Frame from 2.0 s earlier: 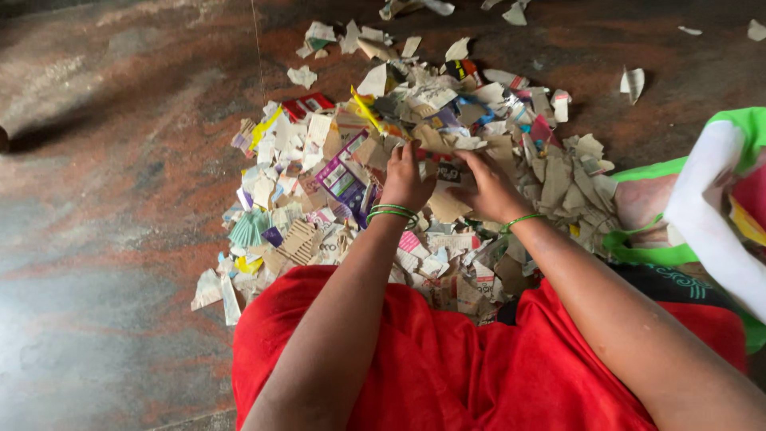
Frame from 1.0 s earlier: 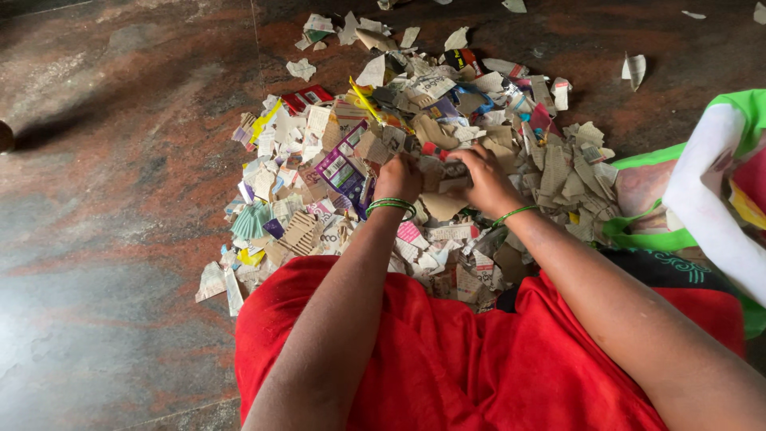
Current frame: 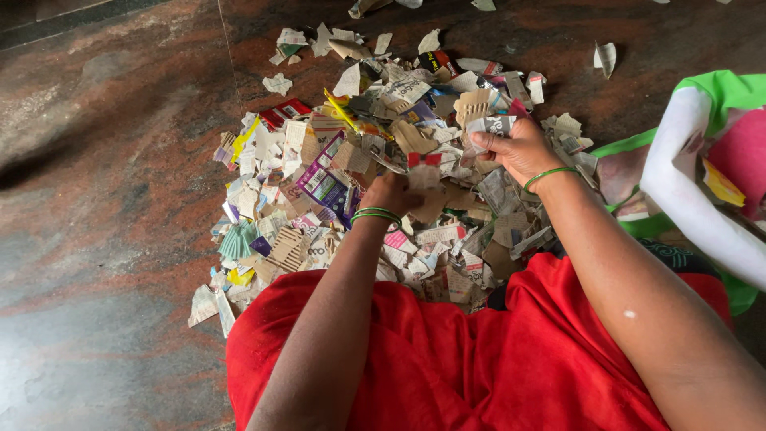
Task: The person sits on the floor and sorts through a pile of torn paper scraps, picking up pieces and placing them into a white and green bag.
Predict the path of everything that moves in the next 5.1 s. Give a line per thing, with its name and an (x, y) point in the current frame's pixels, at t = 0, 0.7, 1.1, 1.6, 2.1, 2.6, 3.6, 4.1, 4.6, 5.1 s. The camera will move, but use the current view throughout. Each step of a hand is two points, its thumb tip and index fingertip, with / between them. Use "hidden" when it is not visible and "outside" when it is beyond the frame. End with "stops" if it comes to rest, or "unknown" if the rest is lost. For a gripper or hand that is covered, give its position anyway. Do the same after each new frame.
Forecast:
bunch of cardboard and printed scraps: (481, 125) (449, 168) (449, 152) (442, 157) (451, 153) (654, 69) (699, 152) hidden hidden hidden
purple wrapper: (329, 181) (329, 181) (329, 181) (329, 181) (329, 181) (329, 181) (329, 181) (329, 181) (337, 198) (350, 190)
left hand: (424, 202)/(409, 192) (381, 152)/(366, 170) (412, 166)/(396, 171) (418, 170)/(416, 173) (426, 171)/(425, 166) (584, 128)/(587, 110) (604, 172)/(608, 130) (354, 179)/(347, 157) (337, 176)/(324, 163) (350, 190)/(329, 171)
right hand: (479, 137)/(475, 123) (444, 181)/(445, 166) (449, 166)/(444, 157) (448, 177)/(442, 168) (453, 166)/(448, 158) (661, 88)/(662, 81) (636, 189)/(661, 174) (580, 127)/(586, 123) (368, 178)/(340, 164) (408, 172)/(402, 168)

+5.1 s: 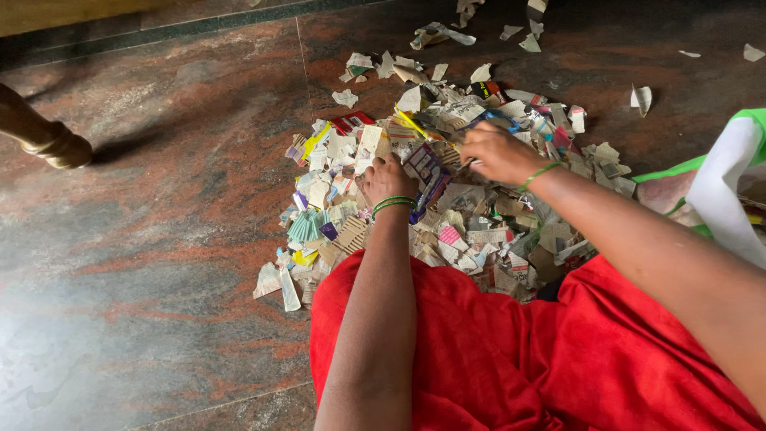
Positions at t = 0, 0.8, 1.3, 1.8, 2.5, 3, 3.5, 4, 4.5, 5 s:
white and green bag: (724, 194) (724, 194) (724, 194) (724, 194) (724, 194) (724, 194) (724, 194) (753, 232) (721, 213) (740, 219)
purple wrapper: (425, 177) (437, 183) (420, 167) (411, 164) (406, 159) (404, 166) (644, 119) outside (753, 212) (741, 225)
bunch of newspaper and corrugated scraps: hidden (513, 162) (514, 161) (501, 180) (476, 181) (529, 133) outside outside (736, 201) hidden
left hand: (410, 181)/(392, 162) (432, 206)/(417, 186) (409, 164)/(395, 167) (398, 167)/(386, 173) (393, 161)/(381, 166) (390, 168)/(381, 170) (613, 113)/(602, 117) (724, 176)/(716, 140) (706, 206)/(645, 179) (684, 183)/(633, 162)
right hand: (471, 169)/(465, 164) (520, 171)/(522, 162) (520, 165)/(523, 155) (501, 183)/(500, 178) (473, 192)/(481, 185) (553, 131)/(541, 120) outside outside (700, 231)/(688, 211) (722, 208)/(709, 183)

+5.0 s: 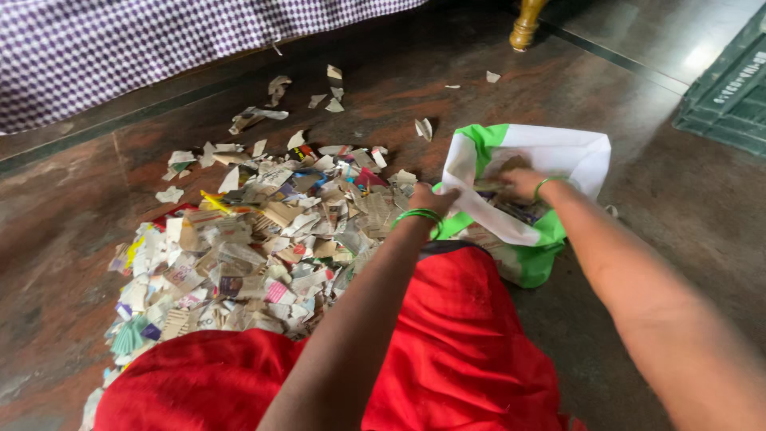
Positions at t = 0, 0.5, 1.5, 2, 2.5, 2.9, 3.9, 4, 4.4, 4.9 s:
yellow wrapper: (215, 202) (215, 202) (215, 202) (204, 201) (207, 201) (209, 201) (236, 240) (238, 238) (231, 236) (234, 232)
white paper scraps with long strip: hidden hidden (322, 223) (360, 214) (352, 207) (353, 207) (359, 183) (359, 181) (355, 200) hidden
left hand: (460, 192)/(426, 185) (286, 226)/(285, 227) (251, 234)/(250, 219) (239, 227)/(242, 212) (235, 229)/(238, 224) (238, 225)/(241, 214) (234, 255)/(221, 242) (238, 251)/(215, 236) (251, 250)/(200, 226) (236, 248)/(212, 214)
right hand: (501, 200)/(488, 183) (421, 132)/(416, 129) (321, 227)/(327, 216) (366, 212)/(370, 209) (358, 204)/(362, 202) (358, 205)/(362, 203) (379, 175)/(370, 174) (380, 169)/(372, 172) (361, 192)/(358, 187) (329, 278)/(311, 245)

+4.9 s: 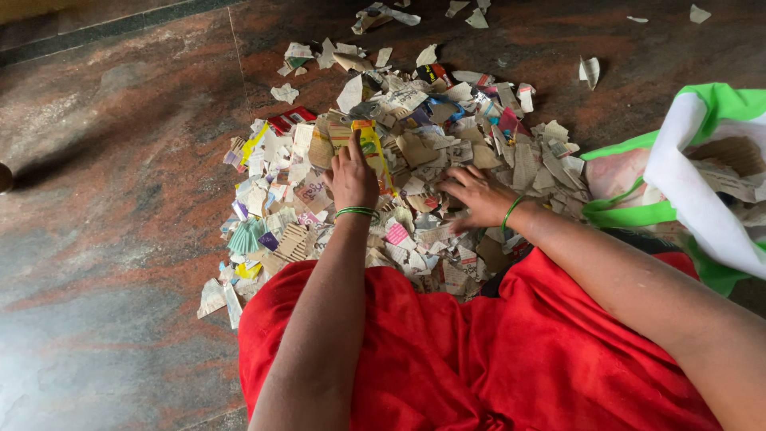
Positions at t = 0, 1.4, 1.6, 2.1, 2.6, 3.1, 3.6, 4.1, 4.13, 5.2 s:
white and green bag: (697, 182) (697, 182) (697, 182) (697, 182) (697, 182) (697, 182) (711, 214) (731, 207) (734, 208) (719, 183)
yellow wrapper: (371, 153) (380, 182) (379, 183) (377, 166) (360, 165) (451, 129) (733, 218) hidden hidden hidden
green and silver wrapper with paper: hidden hidden hidden hidden (520, 176) (688, 53) outside (707, 186) (711, 185) (750, 178)
left hand: (364, 171)/(351, 129) (368, 195)/(358, 171) (363, 192)/(355, 175) (372, 171)/(358, 169) (355, 161)/(343, 163) (446, 128)/(442, 131) (749, 171)/(706, 146) (648, 185)/(620, 143) (650, 184)/(620, 142) (394, 177)/(390, 168)
right hand: (452, 228)/(441, 188) (501, 159)/(492, 149) (501, 157)/(490, 154) (494, 199)/(478, 189) (523, 140)/(519, 131) (748, 55)/(759, 32) outside (653, 242)/(631, 229) (658, 240)/(634, 225) (483, 194)/(478, 146)

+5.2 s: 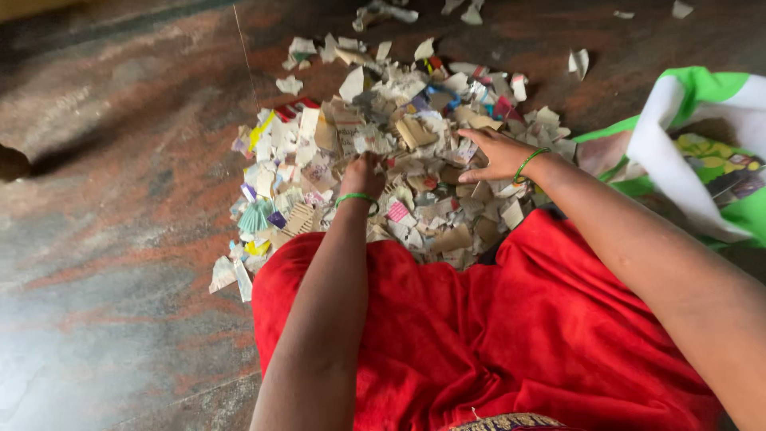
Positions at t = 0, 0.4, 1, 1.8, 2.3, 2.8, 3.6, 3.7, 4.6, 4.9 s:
printed paper scrap: hidden (461, 148) (451, 161) (437, 150) (347, 130) (351, 132) (360, 136) stops
white and red paper scraps: hidden hidden hidden hidden hidden hidden hidden hidden (399, 191) (436, 148)
left hand: (382, 168)/(378, 160) (397, 181)/(390, 162) (407, 185)/(400, 160) (424, 175)/(416, 172) (352, 134)/(342, 144) (357, 140)/(347, 145) (368, 147)/(357, 145) stops
right hand: (466, 180)/(460, 135) (458, 153)/(454, 149) (446, 154)/(442, 139) (440, 158)/(434, 139) (428, 196)/(418, 162) (433, 190)/(424, 162) (429, 158)/(431, 157) (418, 169)/(418, 165) (407, 204)/(409, 189) (435, 150)/(442, 148)

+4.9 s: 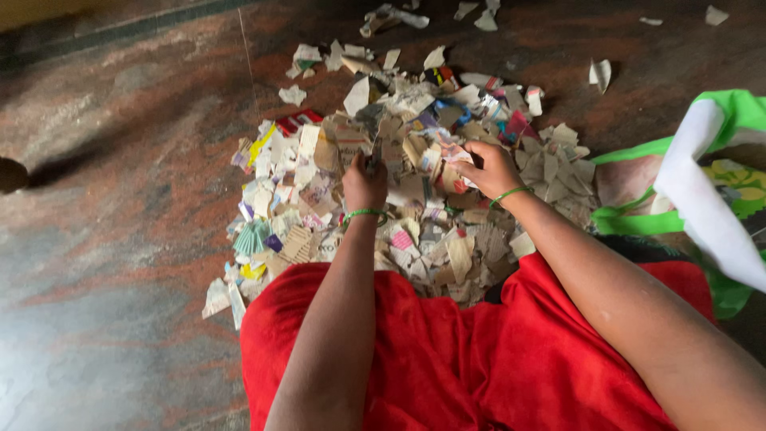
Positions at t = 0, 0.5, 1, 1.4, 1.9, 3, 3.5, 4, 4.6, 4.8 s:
white and green bag: (704, 198) (704, 198) (704, 198) (704, 198) (704, 198) (704, 198) (673, 210) (700, 189) stops
printed paper scrap: (376, 148) (376, 154) (378, 157) (379, 155) (378, 157) (471, 114) hidden hidden hidden hidden
white and red paper scraps: (455, 163) (484, 142) (481, 153) (447, 186) (461, 171) (556, 121) hidden hidden hidden hidden
left hand: (380, 161)/(371, 160) (382, 164)/(372, 163) (383, 166)/(372, 163) (384, 165)/(373, 165) (383, 166)/(375, 166) (475, 133)/(465, 133) (712, 159)/(657, 147) (471, 164)/(465, 148) (409, 243)/(420, 195) (408, 244)/(412, 196)
right hand: (454, 165)/(462, 163) (495, 135)/(497, 133) (480, 150)/(479, 142) (448, 200)/(453, 170) (460, 184)/(459, 175) (566, 128)/(569, 103) (726, 181)/(744, 164) (626, 99)/(622, 91) (442, 232)/(436, 215) (441, 234)/(435, 218)

